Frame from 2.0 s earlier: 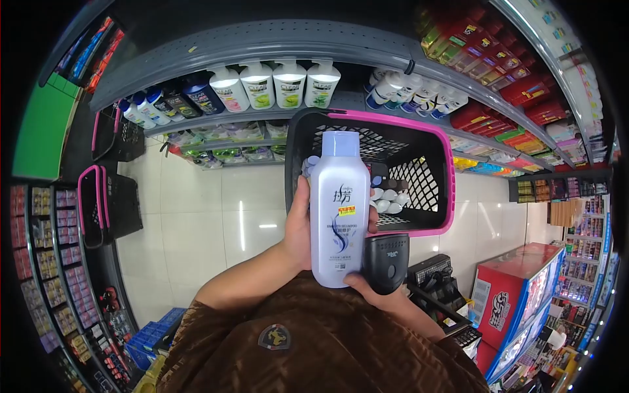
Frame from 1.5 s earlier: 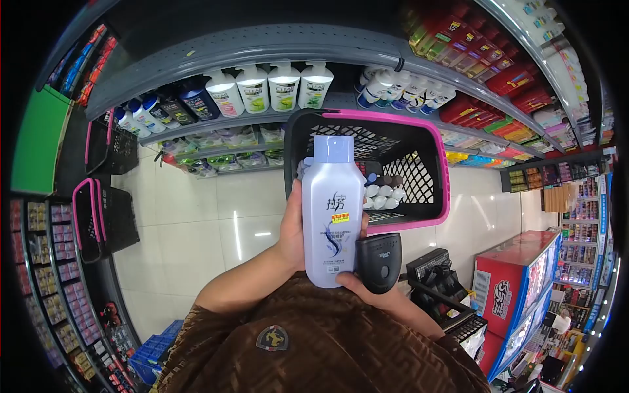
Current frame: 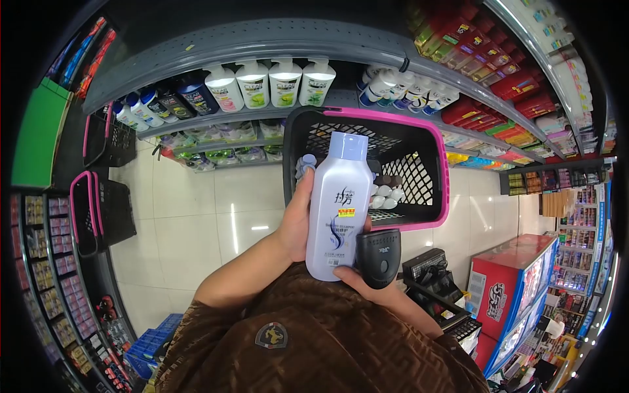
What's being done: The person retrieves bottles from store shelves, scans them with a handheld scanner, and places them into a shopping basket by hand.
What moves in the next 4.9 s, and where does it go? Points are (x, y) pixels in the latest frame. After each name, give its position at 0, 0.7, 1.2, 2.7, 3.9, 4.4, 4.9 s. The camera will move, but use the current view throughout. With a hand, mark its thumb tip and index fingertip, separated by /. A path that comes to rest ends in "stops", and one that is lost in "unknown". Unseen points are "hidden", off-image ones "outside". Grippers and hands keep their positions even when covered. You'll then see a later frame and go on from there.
lavender shampoo bottle: (339, 207) (353, 207) (337, 200) (369, 191) (435, 207) (433, 210) (429, 199)
black handheld barcode scanner: (378, 257) (384, 260) (383, 248) (413, 229) (451, 229) (450, 230) (450, 223)
left hand: (301, 166)/(362, 180) (321, 165)/(377, 184) (297, 162)/(360, 172) (327, 160)/(381, 165) (395, 178)/(440, 177) (394, 183)/(440, 179) (395, 170)/(437, 174)
right hand: (336, 269)/(354, 236) (341, 271)/(360, 241) (336, 264)/(356, 228) (381, 244)/(393, 218) (435, 252)/(437, 216) (433, 252)/(435, 216) (432, 242)/(436, 207)

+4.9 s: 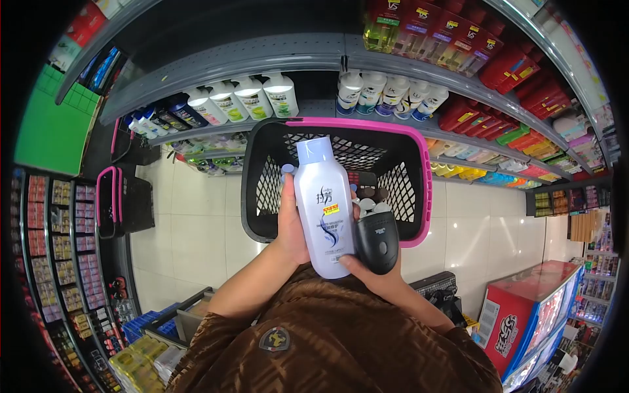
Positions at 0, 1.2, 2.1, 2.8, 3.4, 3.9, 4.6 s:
lavender shampoo bottle: (325, 207) (329, 201) (328, 155) (309, 175) stops
black handheld barcode scanner: (377, 242) (374, 241) (376, 212) (382, 231) (391, 223) (387, 210) (360, 212)
left hand: (281, 175)/(344, 179) (292, 155)/(355, 169) (327, 155)/(327, 141) (301, 174)/(306, 170) (304, 172)/(306, 165) (303, 189)/(305, 187) (297, 197)/(300, 192)
right hand: (345, 261)/(359, 220) (338, 254)/(355, 220) (352, 218)/(360, 215) (362, 234)/(368, 231) (372, 230)/(375, 223) (369, 223)/(375, 216) (339, 223)/(346, 219)

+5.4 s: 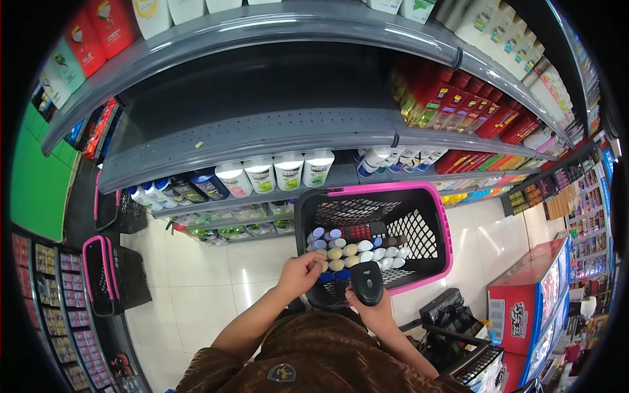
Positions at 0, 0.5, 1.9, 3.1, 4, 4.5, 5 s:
black handheld barcode scanner: (367, 282) (372, 284) (436, 269) (436, 265) (364, 283) (324, 305) (355, 296)
left hand: (321, 264)/(322, 260) (322, 261)/(324, 257) (319, 234)/(318, 230) (335, 236)/(336, 235) (354, 271)/(354, 256) (335, 304)/(335, 290) (358, 277)/(358, 278)
right hand: (348, 294)/(352, 288) (353, 295)/(358, 289) (425, 278)/(426, 274) (426, 274)/(426, 270) (356, 298)/(359, 286) (318, 319)/(318, 298) (356, 312)/(355, 295)

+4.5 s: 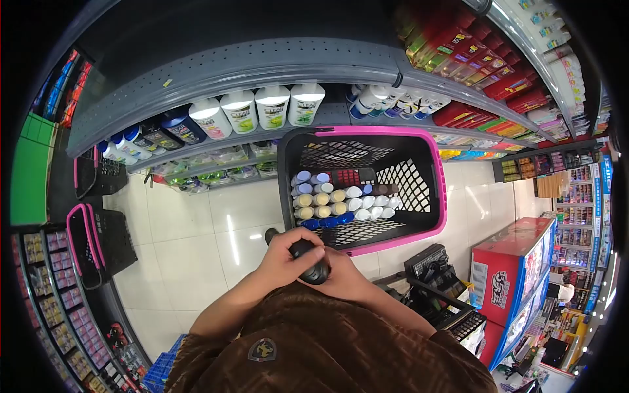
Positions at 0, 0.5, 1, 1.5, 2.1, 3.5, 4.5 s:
black handheld barcode scanner: (311, 262) (345, 252) (437, 198) (441, 191) (442, 189) (481, 198) (460, 221)
red pump bottle with green label: (438, 47) (438, 47) (438, 47) (438, 47) (438, 47) (466, 126) (436, 222)
left hand: (323, 262)/(323, 245) (350, 231)/(350, 231) (310, 212)/(300, 188) (309, 212)/(298, 189) (308, 215)/(295, 193) (477, 155)/(460, 122) (423, 171)/(417, 184)
right hand: (303, 278)/(304, 253) (346, 270)/(345, 250) (435, 214)/(443, 202) (442, 202)/(446, 192) (443, 203)/(448, 192) (474, 209)/(475, 198) (449, 245)/(447, 217)

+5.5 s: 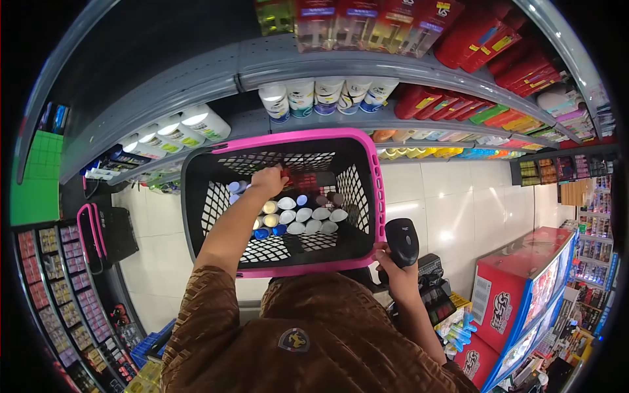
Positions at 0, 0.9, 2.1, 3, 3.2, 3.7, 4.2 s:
black handheld barcode scanner: (401, 242) (368, 242) (374, 238) (312, 282) (311, 301) (375, 289) (377, 313)
red pump bottle with green label: (283, 178) hidden hidden hidden hidden (266, 198) (266, 198)
red pump bottle with purple label: (316, 20) (316, 20) (314, 8) (268, 245) (269, 261) (319, 274) (344, 292)
left hand: (287, 179)/(279, 173) (275, 193)/(273, 187) outside (169, 223)/(172, 202) (137, 223)/(175, 216) (172, 257)/(210, 239) (212, 340)/(205, 280)
right hand: (380, 255)/(384, 250) (350, 259)/(349, 253) (357, 259)/(357, 245) (282, 315)/(293, 271) (282, 326)/(288, 287) (358, 331)/(336, 275) (416, 337)/(333, 297)

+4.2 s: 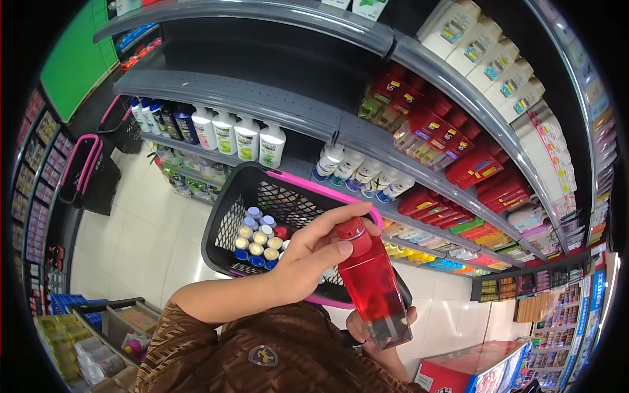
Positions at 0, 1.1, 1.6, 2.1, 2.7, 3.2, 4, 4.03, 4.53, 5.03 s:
black handheld barcode scanner: (402, 290) (374, 316) (379, 290) (380, 289) (387, 301) (380, 299) (405, 277) (407, 277) (401, 287) (395, 287)
red pump bottle with purple label: (372, 285) (339, 304) (346, 285) (344, 284) (346, 292) (339, 274) (301, 225) (299, 226) (283, 221) (279, 228)
left hand: (348, 245)/(366, 207) (292, 271)/(315, 242) (247, 259)/(289, 222) (230, 253)/(275, 224) (247, 251)/(286, 228) (317, 221)/(322, 211) (313, 221)/(318, 211) (311, 221)/(316, 211) (295, 216)/(296, 208) (286, 221)/(287, 217)
right hand: (424, 311)/(373, 279) (365, 313)/(335, 299) (364, 313)/(340, 307) (355, 314)/(340, 313) (358, 325)/(348, 304) (347, 310)/(359, 295) (387, 279)/(393, 270) (389, 279)/(395, 271) (383, 291)/(388, 284) (378, 292)/(379, 286)

